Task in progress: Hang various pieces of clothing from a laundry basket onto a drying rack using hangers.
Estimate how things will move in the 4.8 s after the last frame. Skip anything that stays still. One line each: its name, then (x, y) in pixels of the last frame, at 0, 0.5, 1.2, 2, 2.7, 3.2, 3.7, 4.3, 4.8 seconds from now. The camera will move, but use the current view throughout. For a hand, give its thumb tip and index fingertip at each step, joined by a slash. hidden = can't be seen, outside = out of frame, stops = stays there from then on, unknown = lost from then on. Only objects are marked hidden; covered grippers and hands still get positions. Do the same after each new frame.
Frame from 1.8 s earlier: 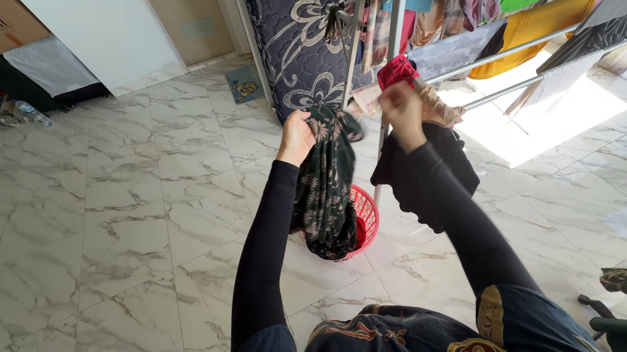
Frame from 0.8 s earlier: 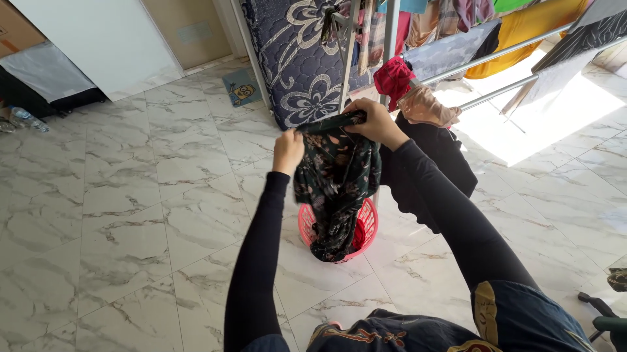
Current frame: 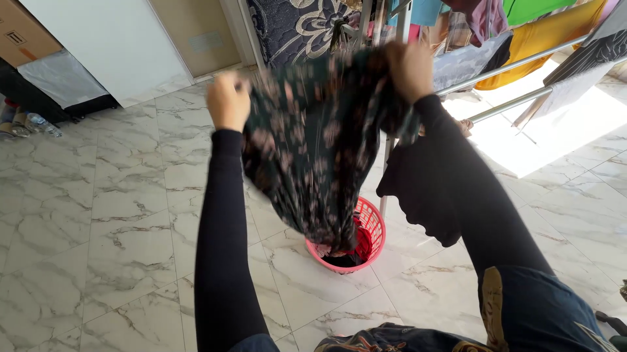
dark green floral shirt: (315, 142) (347, 226) (343, 181) (476, 153) (626, 311) outside outside outside outside
left hand: (245, 82)/(238, 79) (302, 207)/(297, 205) (294, 186)/(296, 181) (420, 78)/(441, 86) outside outside outside outside outside
right hand: (392, 50)/(400, 53) (390, 183)/(389, 183) (395, 181)/(391, 182) outside outside unknown

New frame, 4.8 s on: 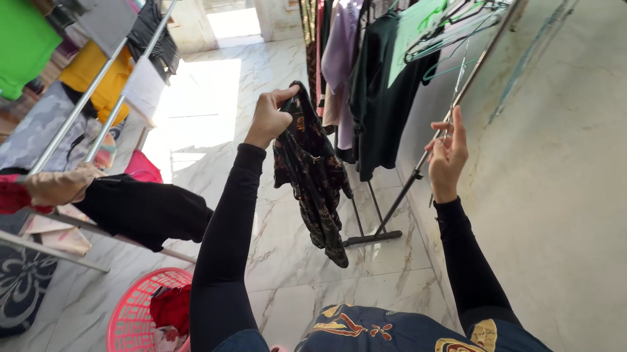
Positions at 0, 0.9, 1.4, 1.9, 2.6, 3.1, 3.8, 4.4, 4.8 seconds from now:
dark green floral shirt: (311, 171) (247, 182) (225, 192) (226, 179) (208, 170) (205, 175) (200, 170) (206, 136) (230, 151)
thin wire hanger: (451, 117) (269, 169) (272, 143) (259, 111) (224, 101) (200, 102) (198, 99) (252, 42) (259, 62)
left hand: (288, 115)/(298, 86) (235, 134)/(253, 99) (229, 129)/(234, 110) (219, 93)/(220, 91) (161, 93)/(160, 88) (153, 102)/(150, 97) (166, 105)/(163, 102) (99, 86)/(84, 80) (146, 122)/(154, 122)
right hand: (437, 142)/(458, 106) (291, 180)/(281, 165) (277, 147)/(275, 136) (296, 155)/(304, 157) (293, 139)/(291, 126) (294, 133)/(288, 119) (188, 47)/(185, 37) outside outside/(246, 8)

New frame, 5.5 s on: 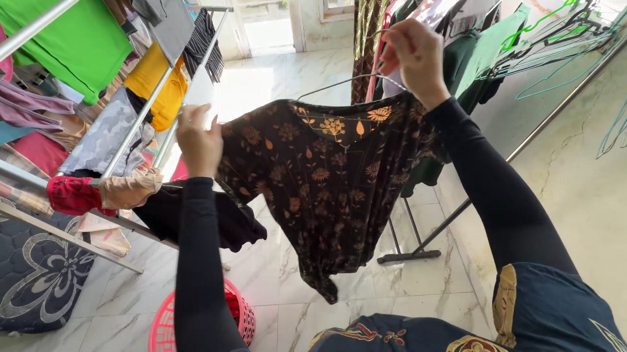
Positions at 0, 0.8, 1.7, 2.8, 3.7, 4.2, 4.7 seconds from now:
dark green floral shirt: (325, 186) (323, 181) (307, 208) (347, 94) (357, 52) (367, 26) (366, 7)
thin wire hanger: (367, 86) (319, 97) (295, 93) (340, 5) outside outside outside
left hand: (217, 117)/(209, 107) (256, 105)/(251, 116) (308, 114)/(301, 124) (306, 53)/(304, 58) (330, 7)/outside outside outside
right hand: (395, 30)/(389, 38) (378, 137)/(370, 126) (296, 139)/(301, 126) (332, 16)/(332, 14) (385, 23)/(387, 2) (389, 29)/(388, 6) (398, 27)/(403, 18)

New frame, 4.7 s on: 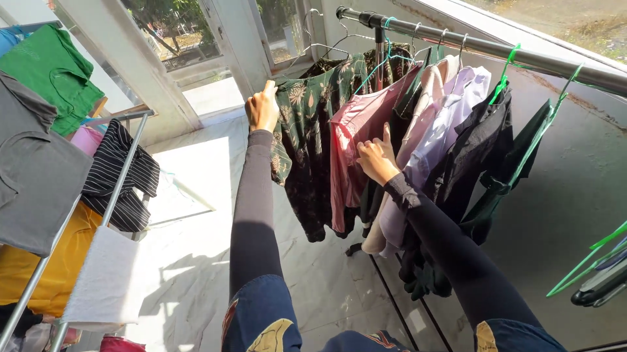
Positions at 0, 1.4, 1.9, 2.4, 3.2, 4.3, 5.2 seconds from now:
dark green floral shirt: (306, 142) (344, 118) (336, 122) (336, 122) (336, 122) hidden hidden
thin wire hanger: (313, 51) (365, 49) (374, 62) hidden hidden hidden hidden
left hand: (272, 89)/(272, 86) (342, 88)/(342, 83) (334, 151)/(317, 123) (285, 299)/(261, 282) outside outside outside
right hand: (358, 160)/(362, 147) (367, 142)/(367, 126) (364, 187)/(364, 167) (343, 310)/(341, 272) outside outside outside

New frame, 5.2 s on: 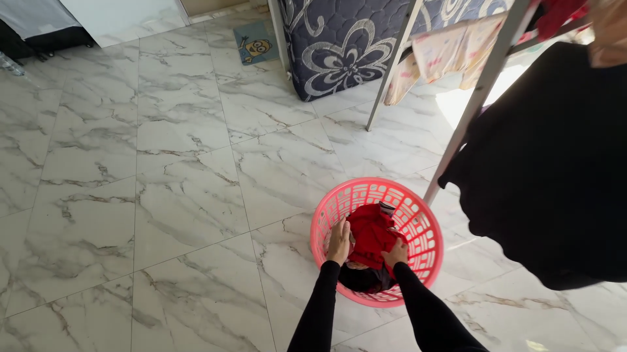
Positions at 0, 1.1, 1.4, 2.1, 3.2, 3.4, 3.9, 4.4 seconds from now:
red shorts with black panel: (370, 235) (387, 213) (391, 164) (470, 51) (497, 174) (501, 216) (546, 275) outside
left hand: (347, 223)/(344, 216) (374, 217)/(359, 199) (393, 206)/(372, 171) (402, 119)/(389, 105) (439, 106)/(449, 20) (385, 102)/(436, 59) (443, 47)/(480, 47) (532, 152)/(537, 98)
right hand: (381, 249)/(399, 234) (400, 211)/(407, 208) (419, 166)/(423, 168) (502, 61)/(489, 66) (551, 73)/(533, 41) (578, 55)/(593, 46) outside outside

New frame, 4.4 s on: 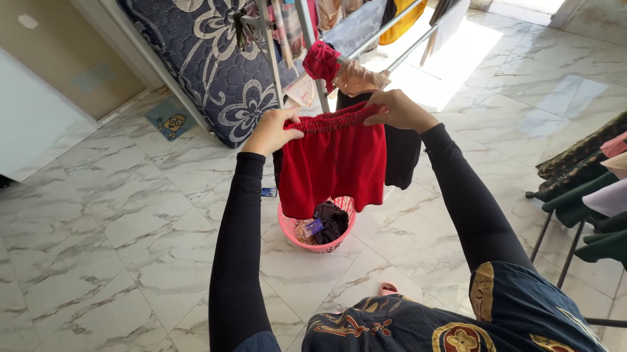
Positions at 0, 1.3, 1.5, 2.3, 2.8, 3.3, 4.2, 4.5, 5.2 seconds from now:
red shorts with black panel: (331, 159) (485, 121) (490, 115) (473, 21) outside (399, 26) (392, 28) (387, 44) (392, 51)
left hand: (301, 135)/(295, 122) (440, 83)/(455, 80) (441, 82)/(443, 75) outside/(428, 8) outside (390, 46)/(384, 49) (369, 34)/(365, 29) (374, 67)/(371, 67) (365, 53)/(364, 48)
right hand: (367, 125)/(371, 116) (519, 91)/(513, 83) (528, 83)/(516, 71) outside outside (430, 7)/(425, 22) outside (414, 28)/(412, 26) (409, 25)/(406, 24)

